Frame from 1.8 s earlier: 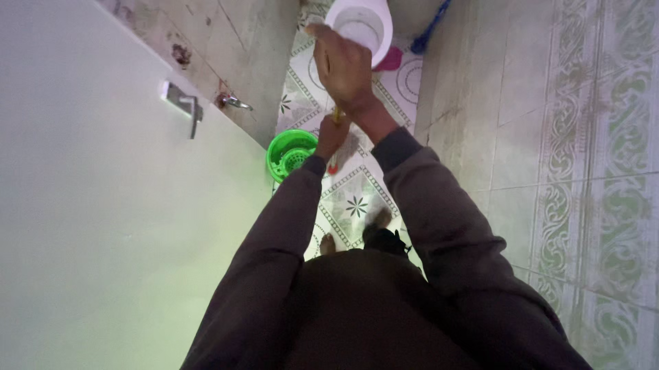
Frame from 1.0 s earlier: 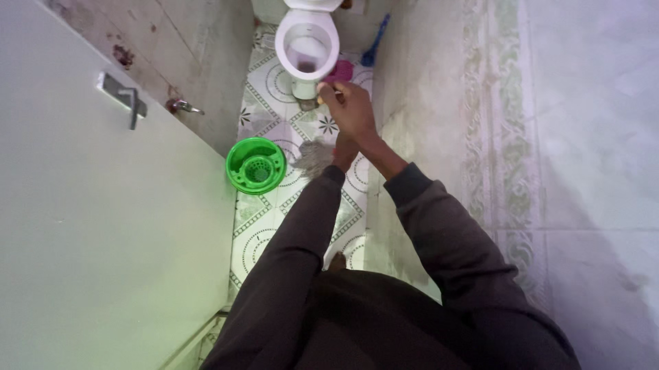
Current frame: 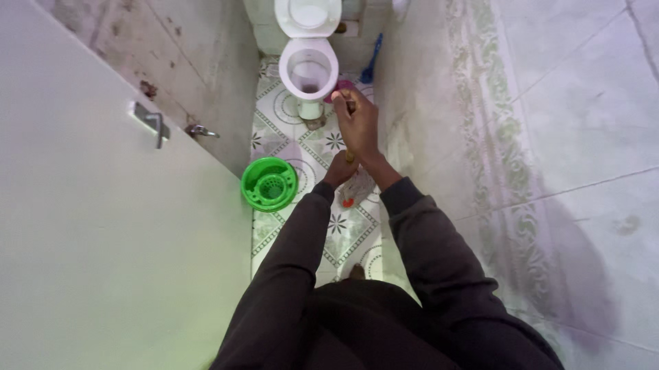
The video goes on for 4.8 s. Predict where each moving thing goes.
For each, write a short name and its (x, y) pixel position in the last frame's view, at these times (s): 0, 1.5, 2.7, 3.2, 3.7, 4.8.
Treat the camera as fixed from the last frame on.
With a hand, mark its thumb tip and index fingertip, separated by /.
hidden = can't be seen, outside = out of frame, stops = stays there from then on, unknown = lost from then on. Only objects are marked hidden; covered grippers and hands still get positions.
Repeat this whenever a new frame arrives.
string mop with yellow wooden handle: (348, 160) (295, 153) (284, 168) (212, 188) (198, 206) (199, 209)
left hand: (360, 157)/(359, 161) (310, 152)/(309, 157) (300, 170)/(294, 175) (233, 185)/(235, 186) (219, 198)/(219, 201) (222, 203)/(222, 210)
right hand: (335, 95)/(335, 96) (255, 92)/(260, 92) (264, 106)/(267, 109) (154, 153)/(157, 152) (134, 177)/(132, 173) (167, 171)/(168, 167)

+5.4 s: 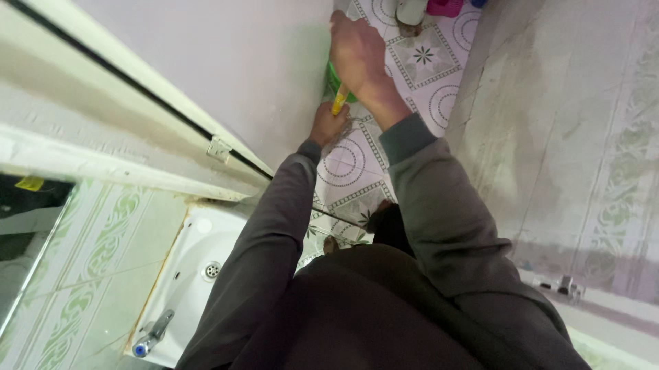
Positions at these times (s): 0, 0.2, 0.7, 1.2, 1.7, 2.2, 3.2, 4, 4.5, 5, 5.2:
string mop with yellow wooden handle: (336, 111) (331, 125) (313, 181) (368, 201) (427, 233) (455, 258) (388, 302) (331, 348) outside outside outside
left hand: (348, 107)/(342, 115) (342, 118)/(335, 123) (323, 161)/(322, 168) (377, 168)/(375, 172) (445, 208)/(442, 206) (460, 240)/(451, 241) (401, 279)/(392, 273) (347, 301)/(341, 292) (364, 348)/(360, 331) (398, 364)/(396, 356) outside/(403, 363)
right hand: (339, 30)/(337, 24) (336, 40)/(335, 34) (268, 108)/(267, 107) (314, 202)/(316, 190) (408, 227)/(411, 217) (472, 216)/(478, 213) (430, 318)/(422, 302) outside/(306, 369) outside outside outside

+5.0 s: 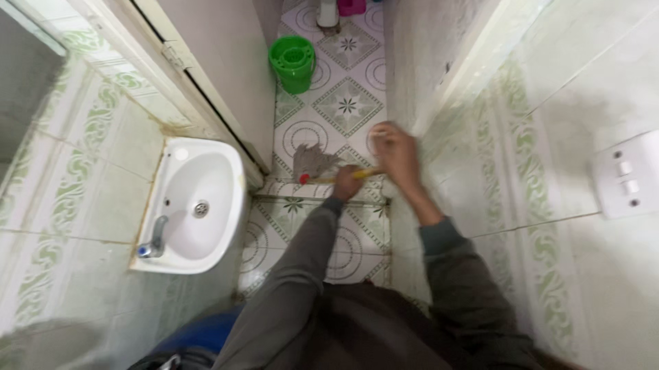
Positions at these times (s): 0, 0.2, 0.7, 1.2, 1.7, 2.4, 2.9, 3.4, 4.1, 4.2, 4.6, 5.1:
string mop with yellow wooden handle: (355, 175) (362, 181) (325, 171) (278, 161) (266, 160) (223, 184) (253, 196) (326, 176) (404, 182) (413, 183) (404, 197) (351, 196)
left hand: (366, 174)/(363, 171) (377, 181)/(374, 180) (344, 174)/(339, 170) (305, 159)/(299, 162) (294, 156)/(286, 160) (248, 178)/(250, 178) (278, 181)/(271, 171) (343, 168)/(340, 172) (422, 179)/(417, 178) (424, 180)/(417, 183) (412, 198)/(405, 192) (365, 195)/(358, 187)
right hand: (372, 133)/(371, 132) (402, 146)/(401, 146) (354, 125)/(355, 122) (275, 96)/(267, 93) (264, 85)/(257, 78) (178, 161)/(174, 171) (225, 180)/(238, 193) (312, 147)/(316, 162) (409, 147)/(409, 162) (423, 145)/(420, 161) (434, 167)/(423, 175) (367, 176)/(361, 185)

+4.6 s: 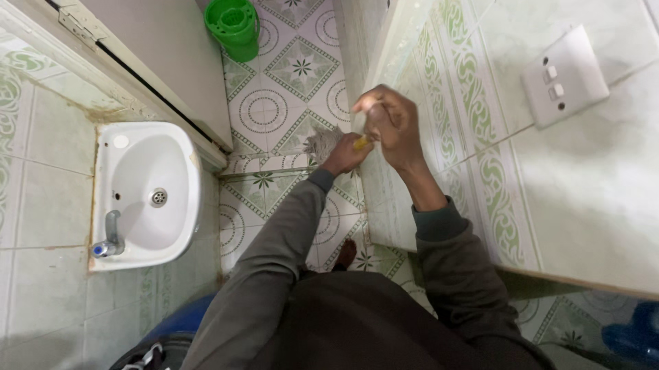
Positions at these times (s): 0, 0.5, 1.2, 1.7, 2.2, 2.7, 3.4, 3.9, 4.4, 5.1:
string mop with yellow wooden handle: (357, 144) (303, 153) (249, 147) (255, 152) (277, 151) (342, 143) (365, 157) (299, 166) (218, 170) (197, 178)
left hand: (372, 147)/(365, 143) (324, 152)/(317, 146) (273, 148)/(265, 149) (278, 153)/(275, 150) (299, 144)/(298, 144) (356, 136)/(351, 141) (379, 155)/(372, 154) (322, 160)/(315, 158) (264, 171)/(261, 155) (226, 169)/(229, 164)
right hand: (366, 99)/(359, 111) (300, 121)/(297, 132) (248, 113)/(236, 109) (261, 117)/(251, 124) (265, 116)/(254, 127) (336, 105)/(329, 119) (370, 130)/(359, 132) (287, 140)/(275, 138) (166, 157)/(147, 149) (169, 157)/(152, 164)

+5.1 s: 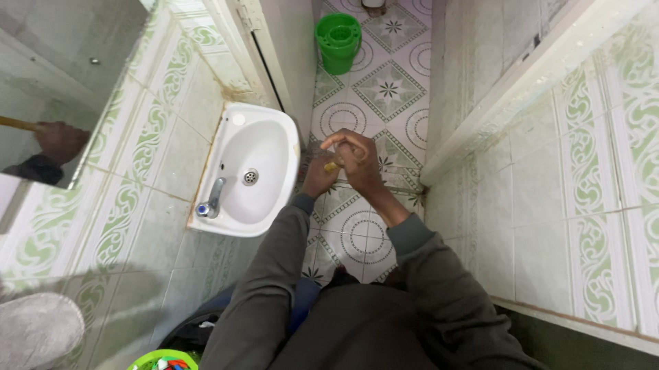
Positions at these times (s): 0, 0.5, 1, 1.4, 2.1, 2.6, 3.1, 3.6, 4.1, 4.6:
string mop with yellow wooden handle: (328, 168) (401, 159) (468, 160) (496, 179) (403, 156) (339, 154) (339, 158) (390, 172) (467, 184) (505, 198)
left hand: (338, 167)/(340, 163) (405, 160)/(399, 164) (472, 159)/(467, 157) (495, 179)/(483, 181) (414, 163)/(406, 166) (352, 158)/(344, 161) (352, 156)/(348, 160) (395, 167)/(392, 171) (469, 177)/(465, 172) (505, 195)/(502, 188)
right hand: (342, 141)/(326, 144) (437, 127)/(421, 132) (496, 124)/(478, 128) (553, 137)/(532, 145) (447, 124)/(433, 122) (371, 134)/(359, 133) (348, 135)/(342, 146) (409, 152)/(403, 162) (511, 167)/(501, 173) (555, 180)/(539, 185)

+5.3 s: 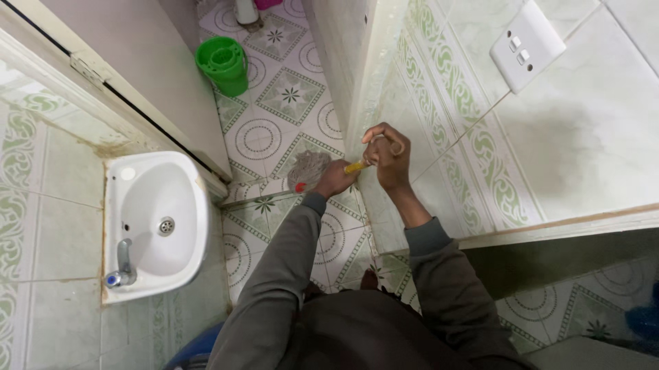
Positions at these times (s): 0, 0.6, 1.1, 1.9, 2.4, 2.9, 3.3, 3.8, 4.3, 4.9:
string mop with yellow wooden handle: (348, 169) (301, 170) (257, 185) (299, 183) (355, 170) (375, 176) (343, 191) (310, 204) (252, 250) (200, 268)
left hand: (359, 172)/(352, 173) (325, 171)/(318, 173) (278, 180)/(276, 183) (312, 174)/(311, 174) (370, 163)/(365, 164) (383, 171)/(377, 174) (356, 189)/(348, 191) (330, 199)/(324, 198) (269, 243)/(267, 237) (221, 241)/(220, 239)
right hand: (377, 139)/(365, 142) (311, 145)/(303, 144) (260, 151)/(260, 159) (295, 161)/(291, 172) (355, 153)/(349, 164) (381, 149)/(373, 161) (367, 161)/(354, 170) (331, 176)/(318, 182) (256, 228)/(254, 237) (175, 276)/(171, 288)

